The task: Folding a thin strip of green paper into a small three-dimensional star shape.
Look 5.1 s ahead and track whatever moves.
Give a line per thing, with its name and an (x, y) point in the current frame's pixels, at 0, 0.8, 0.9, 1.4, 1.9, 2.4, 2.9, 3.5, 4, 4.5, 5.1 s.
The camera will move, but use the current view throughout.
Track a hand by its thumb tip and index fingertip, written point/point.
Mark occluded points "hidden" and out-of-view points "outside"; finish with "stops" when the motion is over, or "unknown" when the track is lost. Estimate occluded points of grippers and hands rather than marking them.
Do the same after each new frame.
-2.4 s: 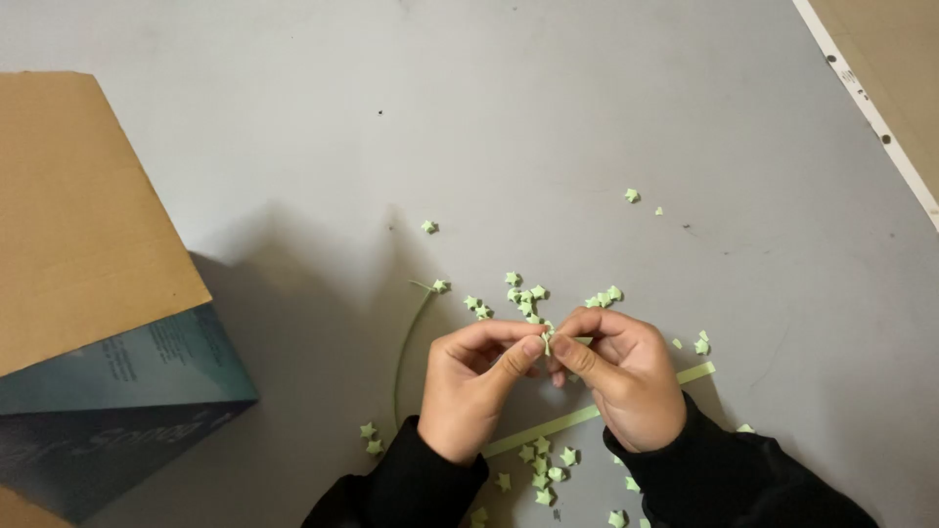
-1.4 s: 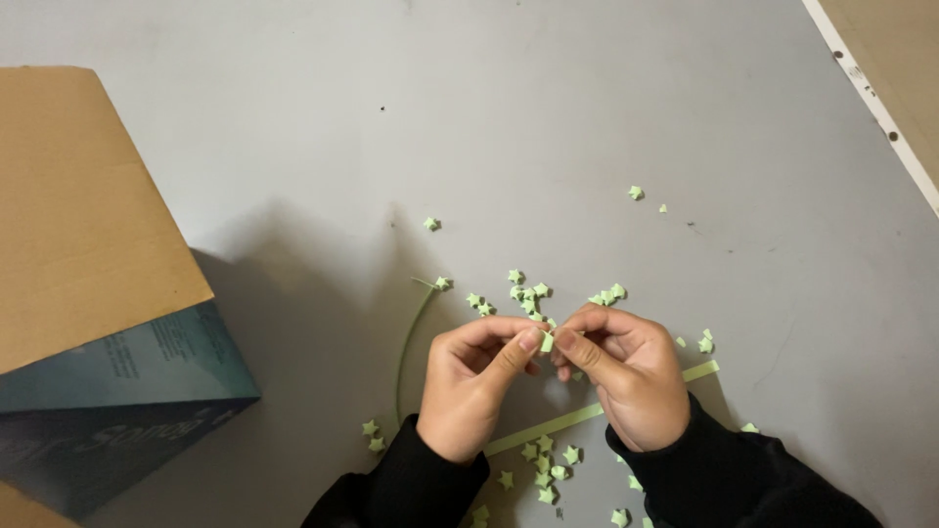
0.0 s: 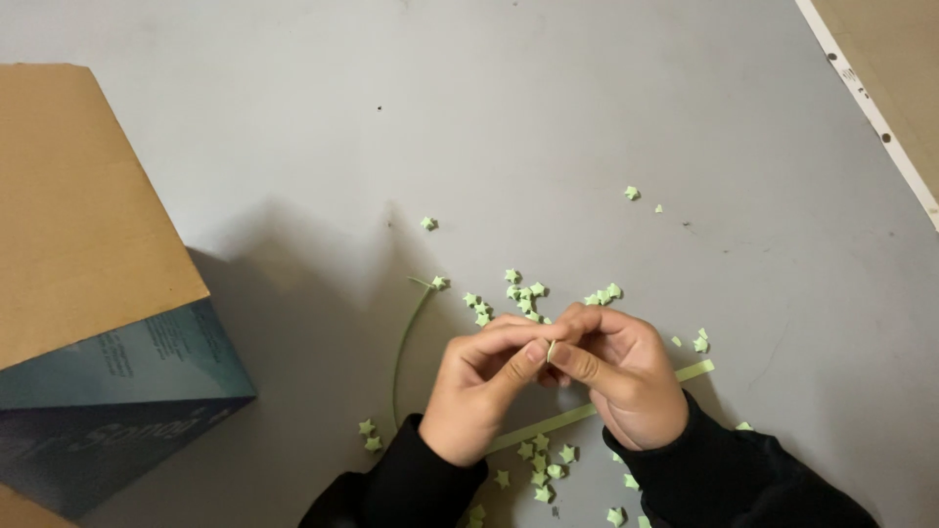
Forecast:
left hand: (543, 348)/(566, 332) (533, 335)/(526, 311) (534, 337)/(529, 319) (535, 349)/(533, 346) (530, 352)/(520, 360) (528, 349)/(515, 358) (537, 346)/(530, 344) (527, 347)/(543, 342) (531, 340)/(523, 351) (533, 345)/(529, 350) (531, 350)/(520, 347)
right hand: (554, 351)/(554, 346) (534, 354)/(544, 329) (535, 352)/(543, 327) (546, 351)/(541, 330) (539, 359)/(536, 337) (542, 357)/(541, 335) (545, 352)/(544, 330) (549, 351)/(546, 326) (541, 355)/(539, 333) (541, 358)/(539, 336) (544, 361)/(545, 338)

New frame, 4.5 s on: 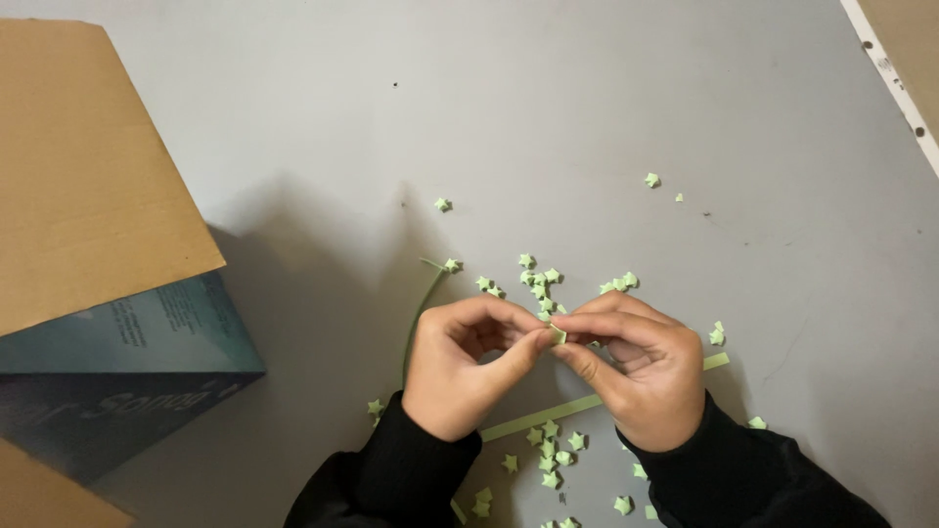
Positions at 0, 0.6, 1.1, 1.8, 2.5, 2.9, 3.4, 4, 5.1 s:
left hand: (550, 332)/(546, 337) (547, 336)/(536, 333) (550, 345)/(543, 330) (554, 334)/(545, 319) (565, 340)/(554, 326) (551, 332)/(550, 296) (548, 336)/(551, 301) (549, 327)/(544, 320) (545, 322)/(548, 331)
right hand: (557, 345)/(556, 323) (560, 349)/(563, 325) (556, 351)/(557, 330) (560, 346)/(564, 321) (560, 342)/(565, 338) (558, 336)/(571, 311) (561, 341)/(563, 322) (571, 342)/(579, 317) (569, 343)/(573, 323)

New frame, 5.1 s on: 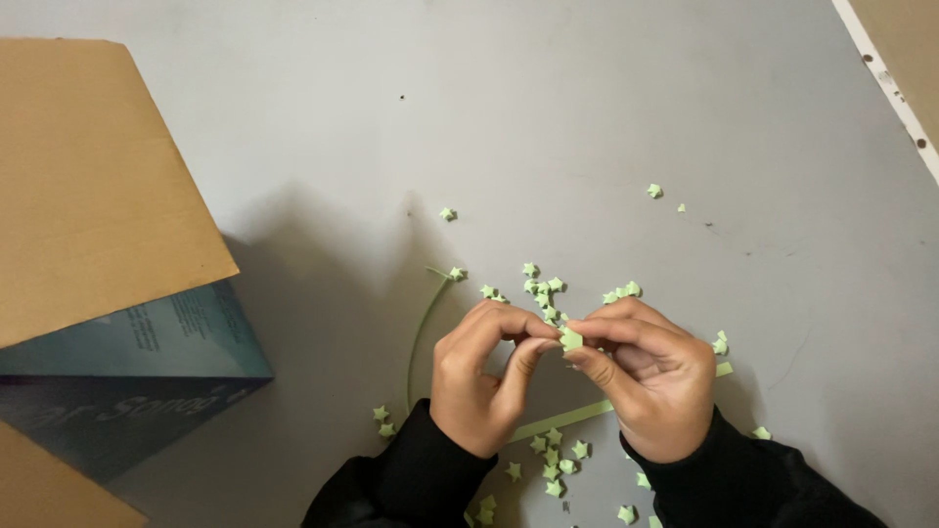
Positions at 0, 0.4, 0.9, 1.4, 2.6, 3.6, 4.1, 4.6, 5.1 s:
small green paper star: (571, 339) (570, 343) (576, 339) (571, 347) (577, 350) (582, 352) (579, 353) (582, 360) (586, 357)
left hand: (545, 330)/(548, 340) (544, 335)/(549, 342) (564, 340)/(560, 338) (554, 340)/(551, 352) (554, 342)/(561, 351) (562, 349)/(565, 354) (558, 353)/(562, 355) (563, 353)/(562, 357) (564, 356)/(570, 358)
right hand: (570, 351)/(573, 331) (566, 356)/(570, 336) (574, 352)/(579, 331) (567, 357)/(569, 337) (572, 367)/(576, 342) (573, 376)/(578, 344) (569, 376)/(575, 347) (580, 379)/(567, 344) (574, 381)/(583, 354)

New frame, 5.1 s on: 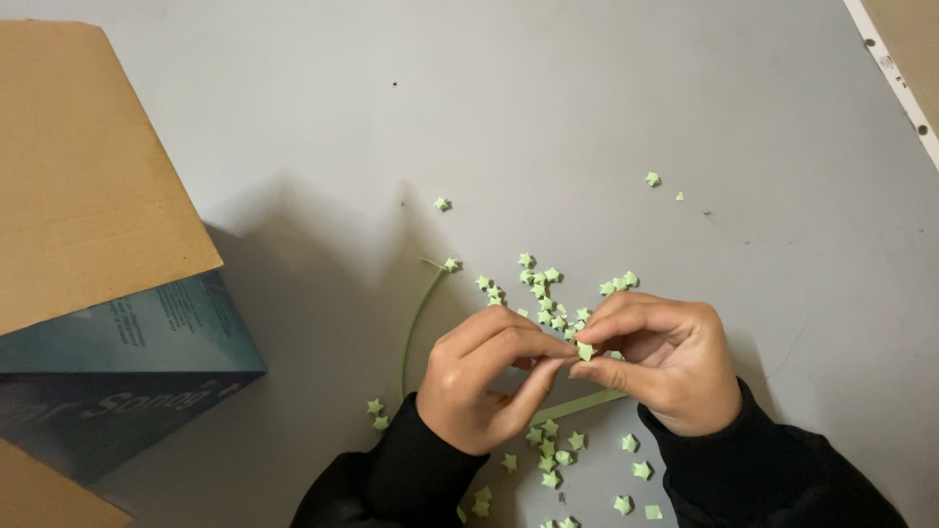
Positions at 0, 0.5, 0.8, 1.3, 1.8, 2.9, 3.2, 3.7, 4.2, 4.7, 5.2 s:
small green paper star: (585, 351) (584, 352) (583, 351) (595, 314) hidden hidden hidden hidden hidden hidden hidden
flat green paper strip: (578, 405) (578, 405) (578, 405) (578, 405) (586, 399) (598, 414) (571, 344) (531, 363) (562, 336) (466, 408) (447, 312)
left hand: (564, 350)/(570, 352) (564, 348)/(568, 354) (564, 350)/(570, 355) (529, 314)/(538, 317) (575, 411)/(553, 380) (573, 408)/(558, 405) (543, 354)/(546, 350) (474, 435)/(534, 413) (544, 342)/(577, 292) (584, 370)/(577, 347) (505, 296)/(503, 297)
right hand: (573, 374)/(583, 347) (569, 371)/(582, 351) (570, 368)/(580, 346) (587, 328)/(598, 309) (618, 282)/(623, 244) (640, 275)/(638, 255) (591, 337)/(586, 306) (645, 309)/(669, 345) (696, 341)/(688, 377) (585, 355)/(596, 393) (558, 368)/(552, 292)

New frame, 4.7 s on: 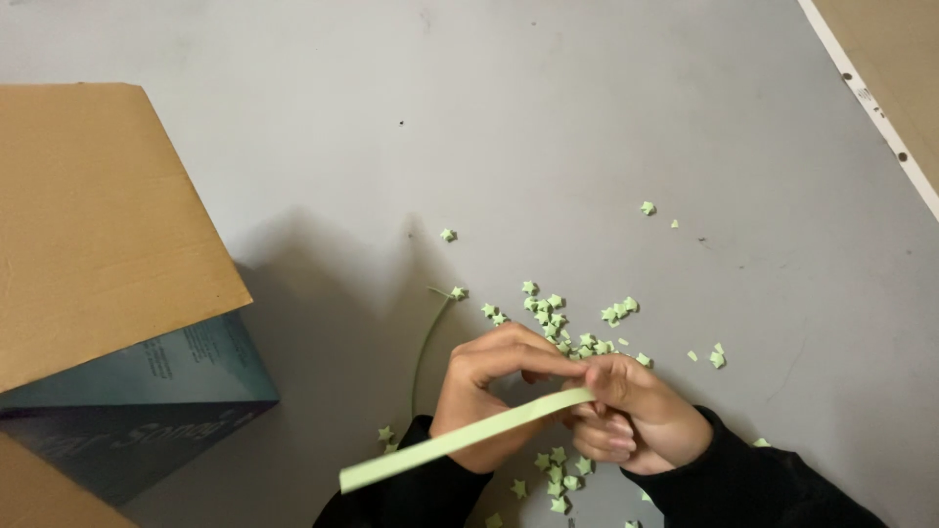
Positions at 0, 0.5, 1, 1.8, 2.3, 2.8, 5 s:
flat green paper strip: (477, 431) (457, 338) (490, 324) (536, 289) (592, 331) (592, 335) (400, 344)
left hand: (589, 392)/(582, 370) (512, 322)/(510, 322) (536, 334)/(535, 324) (546, 341)/(566, 355) (558, 358)/(550, 383) (563, 360)/(549, 379) (368, 373)/(341, 353)
right hand: (590, 378)/(602, 415) (564, 391)/(556, 317) (598, 341)/(591, 347) (597, 350)/(588, 354) (574, 369)/(567, 364) (571, 365)/(570, 368) (373, 390)/(369, 377)

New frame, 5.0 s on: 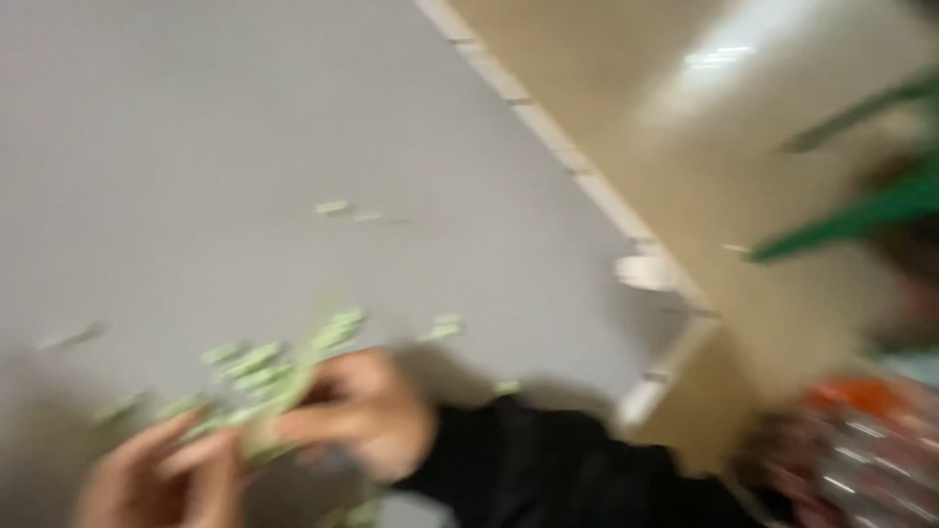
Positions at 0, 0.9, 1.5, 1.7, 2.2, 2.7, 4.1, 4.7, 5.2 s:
flat green paper strip: (301, 377) (539, 325) (539, 324) (533, 326) (528, 333) (530, 336) (520, 320) (460, 320) (447, 309)
left hand: (276, 412)/(241, 398) (489, 362)/(487, 367) (482, 369)/(485, 384) (482, 371)/(484, 389) (502, 389)/(489, 399) (492, 383)/(488, 399) (520, 406)/(513, 419) (487, 370)/(482, 383) (469, 357)/(468, 372)
right hand: (275, 429)/(274, 417) (505, 365)/(506, 363) (496, 374)/(504, 377) (497, 375)/(509, 380) (500, 371)/(501, 375) (502, 379)/(505, 378) (507, 364)/(517, 364) (504, 371)/(498, 363) (493, 386)/(485, 374)

